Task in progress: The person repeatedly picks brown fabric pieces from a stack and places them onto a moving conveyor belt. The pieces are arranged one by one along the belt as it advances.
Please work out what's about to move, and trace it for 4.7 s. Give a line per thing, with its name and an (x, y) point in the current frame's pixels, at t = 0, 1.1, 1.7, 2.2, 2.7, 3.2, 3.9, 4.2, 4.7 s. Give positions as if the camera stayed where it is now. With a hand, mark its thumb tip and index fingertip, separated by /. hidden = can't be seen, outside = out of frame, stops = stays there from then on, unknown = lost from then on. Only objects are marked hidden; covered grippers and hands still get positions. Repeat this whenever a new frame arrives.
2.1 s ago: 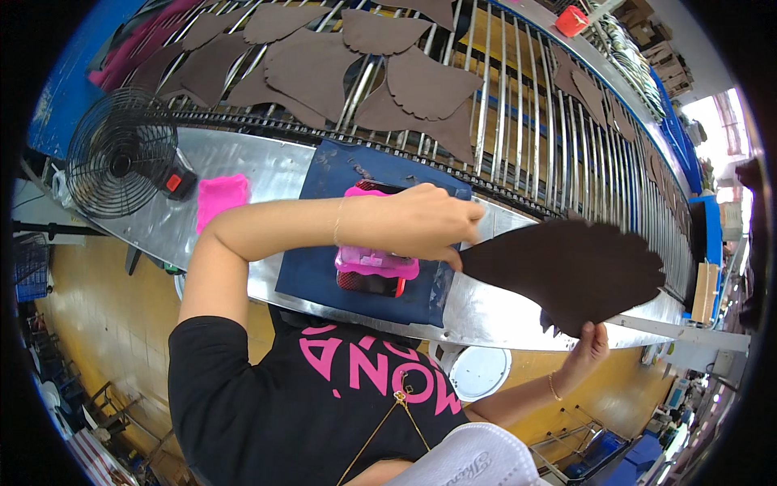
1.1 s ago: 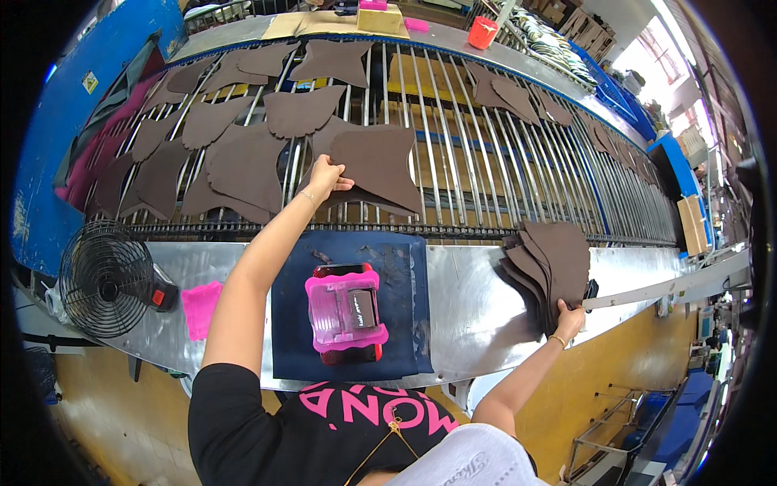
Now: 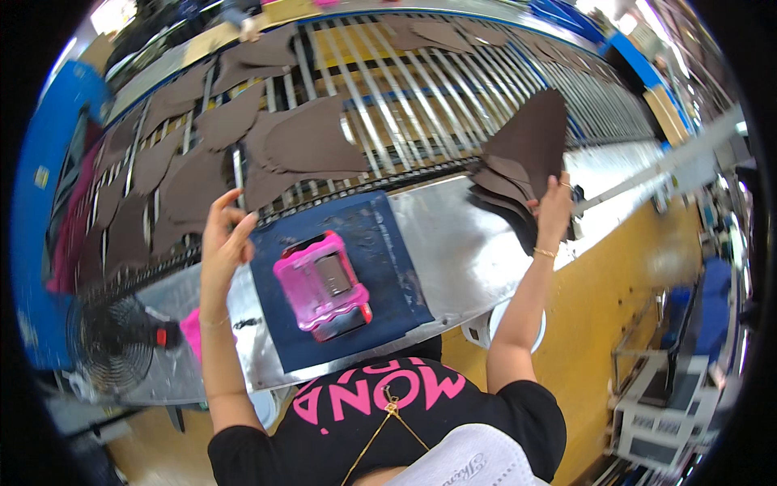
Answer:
brown scalloped fabric piece: (534, 140) (334, 241) (472, 237) (387, 114) (374, 127) stops
brown scalloped fabric piece: hidden (528, 168) (528, 168) (528, 168) (528, 168) (529, 172) (497, 96) (319, 122) (269, 240)
left hand: (252, 215)/(240, 191) (248, 292)/(247, 288) (364, 252)/(361, 236) (224, 269)/(212, 246) (220, 270)/(210, 247) (232, 271)/(223, 246) (257, 239)/(247, 211) (233, 225)/(229, 206) (183, 316)/(181, 312)
right hand: (553, 178)/(553, 176) (413, 248)/(408, 245) (541, 229)/(542, 222) (418, 137)/(422, 126) (524, 166)/(532, 167) (548, 200)/(567, 207) (559, 150)/(560, 143) (431, 183)/(435, 172) (357, 257)/(348, 251)

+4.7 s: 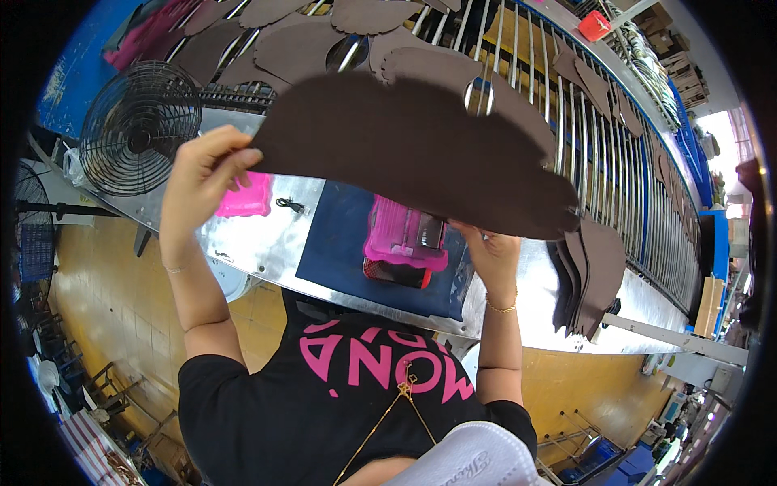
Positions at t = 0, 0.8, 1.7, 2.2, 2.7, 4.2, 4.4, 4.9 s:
brown scalloped fabric piece: (407, 152) (604, 199) (468, 140) stops
brown scalloped fabric piece: (602, 267) (602, 267) (602, 267) (610, 268) (602, 135) (633, 252) (603, 191) (514, 108)
left hand: (255, 155)/(256, 150) (476, 190)/(483, 162) (323, 147)/(326, 121) (355, 150)/(360, 118) (408, 149)/(388, 76) (568, 158)/(570, 157) (588, 100)/(591, 98) (464, 43)/outside
right hand: (456, 226)/(457, 216) (606, 261)/(609, 250) (599, 264)/(608, 273) (593, 300)/(606, 306) (594, 232)/(614, 207) (624, 301)/(629, 295) (615, 250)/(619, 245) (517, 136)/(518, 134)

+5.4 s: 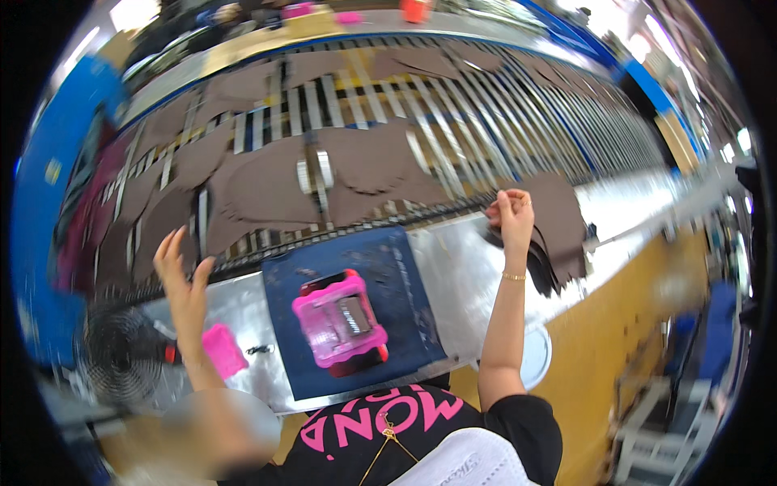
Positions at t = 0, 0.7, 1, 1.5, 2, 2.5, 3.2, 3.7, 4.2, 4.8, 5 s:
brown scalloped fabric piece: (556, 219) (556, 219) (556, 219) (556, 219) (556, 219) (550, 207) (273, 241) (342, 283) (532, 265) (364, 111) (289, 115)
left hand: (207, 258)/(182, 230) (230, 271)/(204, 242) (236, 279)/(208, 249) (242, 283)/(219, 252) (250, 286)/(226, 255) (255, 282)/(232, 249) (178, 315)/(182, 311) (258, 324)/(257, 320) (411, 297)/(417, 247) (331, 152)/(328, 142) (286, 146)/(279, 138)
right hand: (504, 192)/(507, 195) (553, 249)/(576, 252) (557, 247)/(582, 245) (557, 247)/(580, 237) (558, 246)/(579, 241) (576, 227)/(584, 223) (357, 294)/(357, 286) (425, 287)/(419, 281) (587, 262)/(588, 257) (611, 206)/(616, 190) (573, 238)/(575, 230)

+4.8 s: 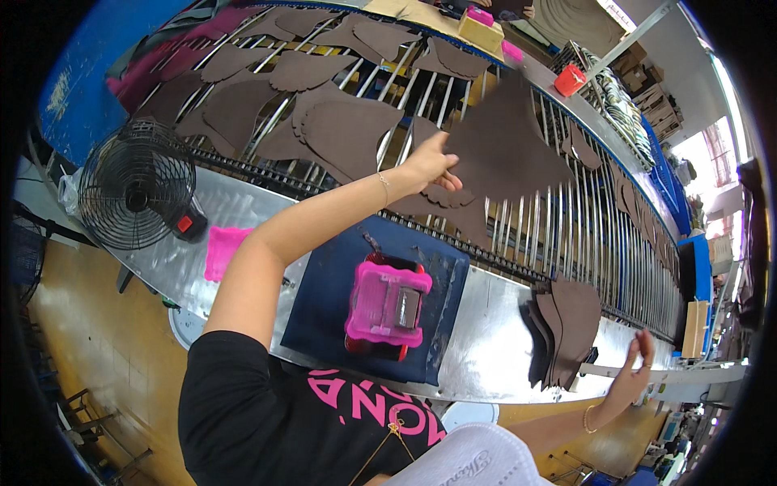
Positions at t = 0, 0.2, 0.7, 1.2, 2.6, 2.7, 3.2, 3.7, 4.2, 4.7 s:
brown scalloped fabric piece: (506, 146) (431, 99) (406, 99) (392, 97) stops
brown scalloped fabric piece: (577, 320) (577, 320) (577, 320) (579, 313) (369, 221) (347, 246) (481, 331) (577, 319) (448, 170) (439, 173)
left hand: (457, 157)/(457, 147) (411, 122)/(407, 111) (390, 105)/(376, 105) (382, 147)/(383, 139) (217, 221)/(221, 216) (225, 233)/(226, 233) (383, 290)/(386, 281) (544, 297)/(553, 265) (418, 161)/(419, 162) (409, 161)/(389, 141)
right hand: (632, 341)/(640, 332) (585, 348)/(589, 343) (572, 358)/(575, 356) (558, 340)/(571, 355) (406, 294)/(410, 284) (419, 297)/(413, 281) (497, 343)/(494, 334) (606, 350)/(609, 343) (579, 354)/(586, 352) (561, 356)/(572, 366)

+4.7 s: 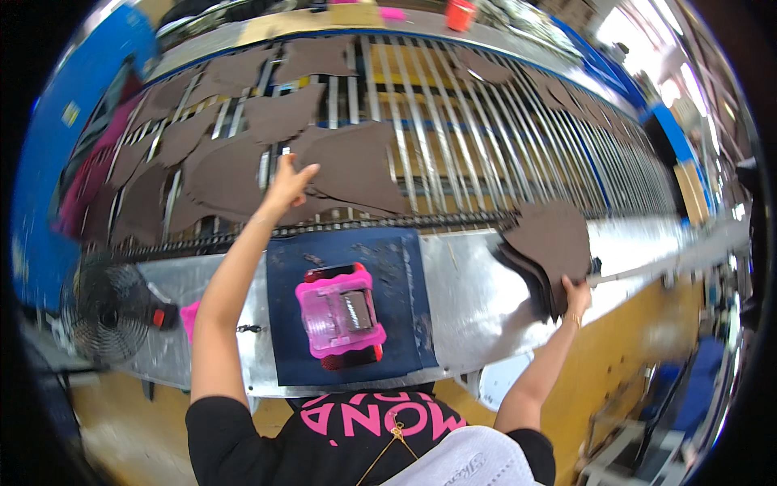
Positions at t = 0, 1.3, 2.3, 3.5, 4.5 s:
brown scalloped fabric piece: (352, 164) (309, 184) stops
brown scalloped fabric piece: (552, 243) (276, 288) (462, 159) (383, 171) (383, 171)
brown scalloped fabric piece: hidden (550, 246) (550, 246) (549, 236) (515, 180)
left hand: (317, 168)/(294, 158) (208, 315)/(210, 312) (272, 230)/(268, 196) (241, 262)/(239, 237) (305, 239)/(304, 211)
right hand: (563, 279)/(579, 283) (396, 292)/(389, 290) (471, 201)/(477, 189) (557, 267)/(576, 277) (575, 240)/(575, 227)

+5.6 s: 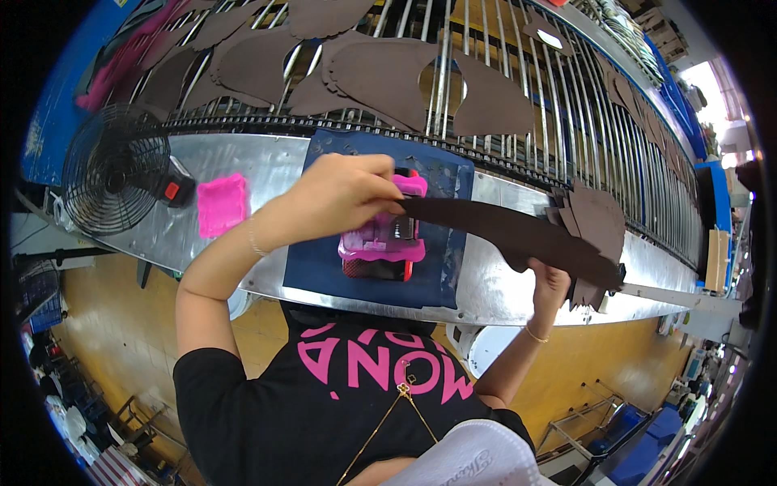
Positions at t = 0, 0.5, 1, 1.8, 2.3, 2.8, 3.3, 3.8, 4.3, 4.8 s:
brown scalloped fabric piece: (516, 236) (550, 120) (505, 110) stops
brown scalloped fabric piece: (597, 219) (597, 219) (597, 219) (619, 238) (439, 76) (356, 133) (528, 271) (573, 145) (495, 79) (477, 79)
left hand: (393, 207)/(394, 199) (373, 131)/(381, 105) (285, 143)/(284, 120) (324, 143)/(329, 120) (291, 108)/(297, 97) (228, 181)/(228, 173) (418, 230)/(418, 222) (447, 67)/(438, 22) (222, 128)/(216, 110) (250, 122)/(249, 102)
right hand: (533, 261)/(533, 257) (583, 181)/(584, 172) (563, 153)/(574, 147) (602, 265)/(612, 267) (487, 185)/(504, 155) (431, 210)/(430, 201) (547, 295)/(547, 286) (605, 202)/(607, 200) (481, 94)/(495, 95) (581, 211)/(581, 214)

